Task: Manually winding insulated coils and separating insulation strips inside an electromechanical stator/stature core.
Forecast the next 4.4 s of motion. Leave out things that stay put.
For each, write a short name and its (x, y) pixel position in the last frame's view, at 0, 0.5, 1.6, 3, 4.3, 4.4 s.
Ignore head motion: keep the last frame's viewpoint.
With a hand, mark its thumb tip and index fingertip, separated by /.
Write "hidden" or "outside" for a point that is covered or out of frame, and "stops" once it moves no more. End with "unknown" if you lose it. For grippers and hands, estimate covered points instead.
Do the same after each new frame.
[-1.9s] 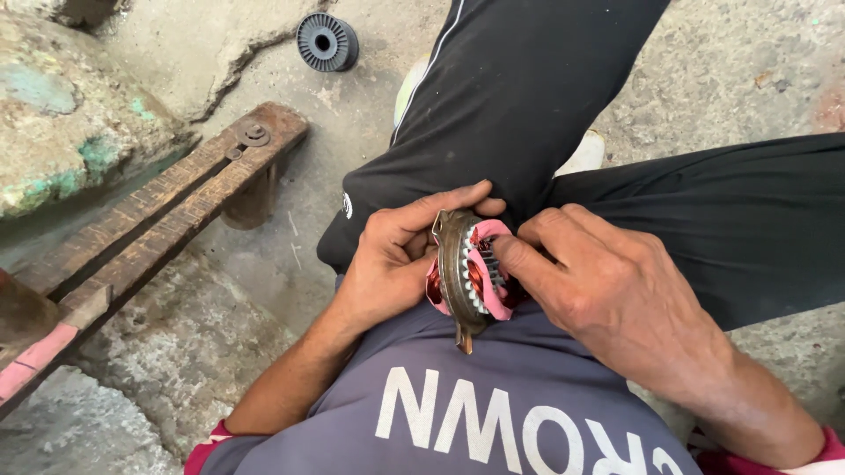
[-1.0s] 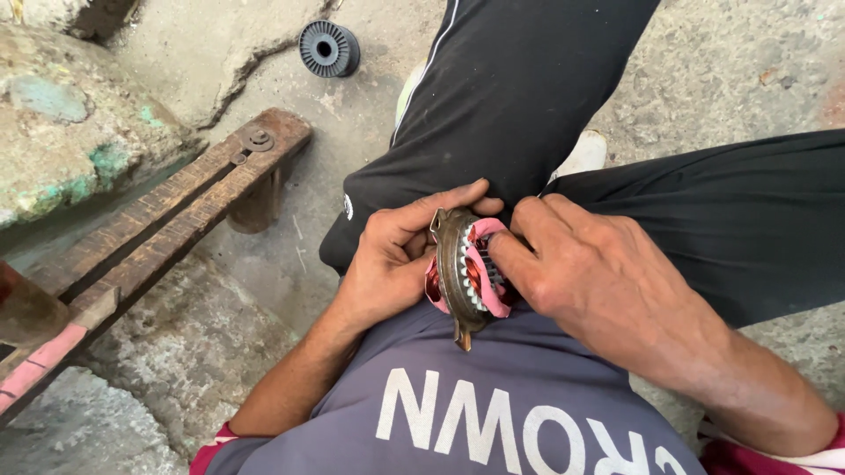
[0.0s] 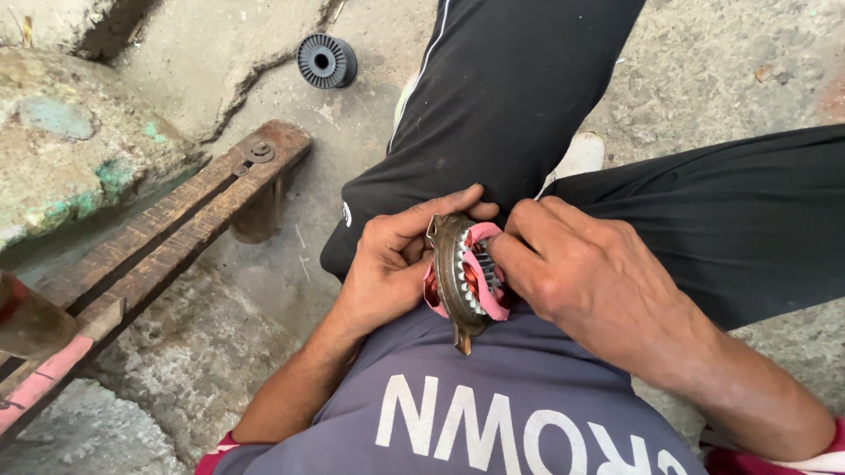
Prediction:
right hand: (522, 267)/(511, 251) (524, 265)/(502, 239) (512, 266)/(507, 238) (502, 269)/(519, 249) (502, 267)/(506, 243) (503, 263)/(507, 243)

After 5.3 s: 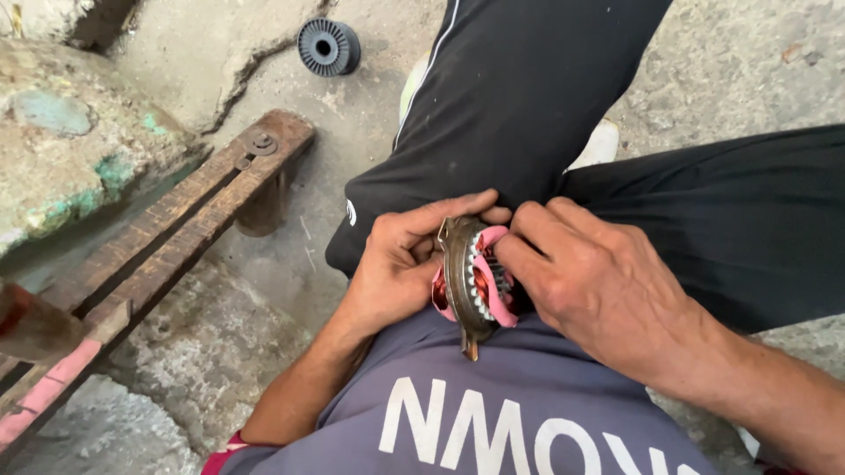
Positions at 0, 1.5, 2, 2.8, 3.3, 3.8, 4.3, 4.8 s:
small white insulation strip: hidden (506, 256) hidden hidden hidden hidden hidden (586, 122)
left hand: (474, 261)/(487, 196) (472, 262)/(485, 197) (466, 261)/(472, 193) (477, 263)/(483, 201) (474, 264)/(480, 212) (476, 264)/(481, 199) (481, 264)/(483, 198) (474, 276)/(476, 209)
right hand: (528, 276)/(509, 246) (531, 277)/(530, 261) (742, 453)/(749, 446) (508, 253)/(551, 271) (513, 251)/(543, 264) unknown

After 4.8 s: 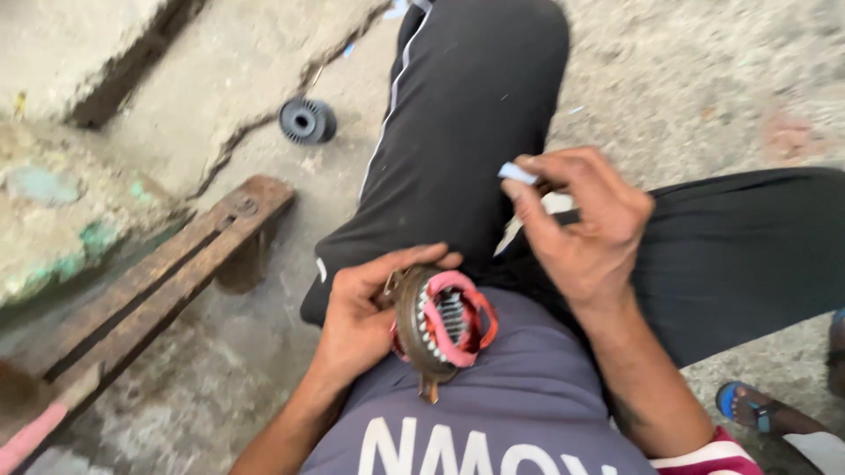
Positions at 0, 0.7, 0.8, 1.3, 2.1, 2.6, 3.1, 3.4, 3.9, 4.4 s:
small white insulation strip: (518, 173) (487, 283) (496, 260) (498, 173) (497, 180) (501, 183) (478, 290) (456, 294) (450, 296) hidden
right hand: (514, 181)/(529, 162) (494, 295)/(488, 266) (496, 272)/(485, 241) (509, 173)/(513, 146) (498, 175)/(506, 171) (496, 172)/(502, 170) (489, 292)/(492, 265) (475, 311)/(471, 293) (468, 316)/(463, 291) (467, 313)/(466, 293)

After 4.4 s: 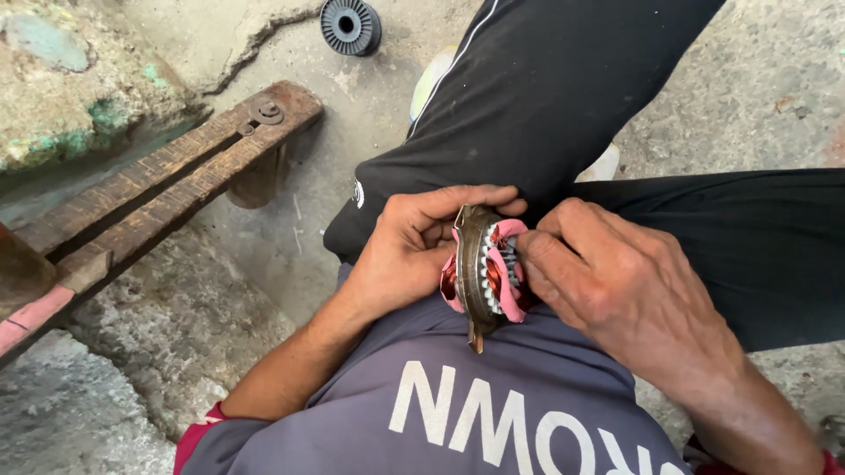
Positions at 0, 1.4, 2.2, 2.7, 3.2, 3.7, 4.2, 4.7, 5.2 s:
metal stator with copper coils and pink insulation: (483, 270) (486, 269) (493, 268) (496, 271) (496, 274) (506, 276) (501, 275) (510, 281) (524, 288)
left hand: (490, 248)/(507, 188) (495, 255)/(516, 191) (501, 252)/(523, 189) (505, 253)/(525, 193) (501, 256)/(525, 196) (505, 262)/(532, 196) (498, 263)/(526, 195) (507, 265)/(531, 196) (525, 276)/(545, 196)
right hand: (529, 263)/(534, 242) (541, 266)/(544, 241) (545, 258)/(553, 236) (545, 253)/(575, 250) (549, 246)/(571, 231) (552, 250)/(566, 233) (542, 250)/(568, 237) (586, 262)/(598, 248) (640, 270)/(658, 244)

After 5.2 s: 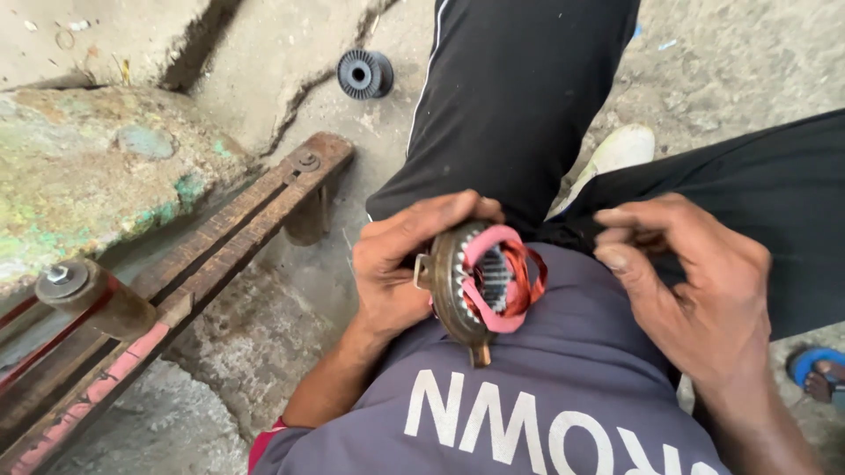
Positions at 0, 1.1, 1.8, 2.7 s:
metal stator with copper coils and pink insulation: (481, 282) (549, 132) (558, 104) (544, 114)
left hand: (487, 272)/(475, 196) (475, 189)/(469, 104) (521, 164)/(483, 58) (513, 165)/(508, 93)
right hand: (598, 248)/(614, 220) (620, 113)/(648, 96) (640, 90)/(659, 62) (531, 188)/(556, 133)

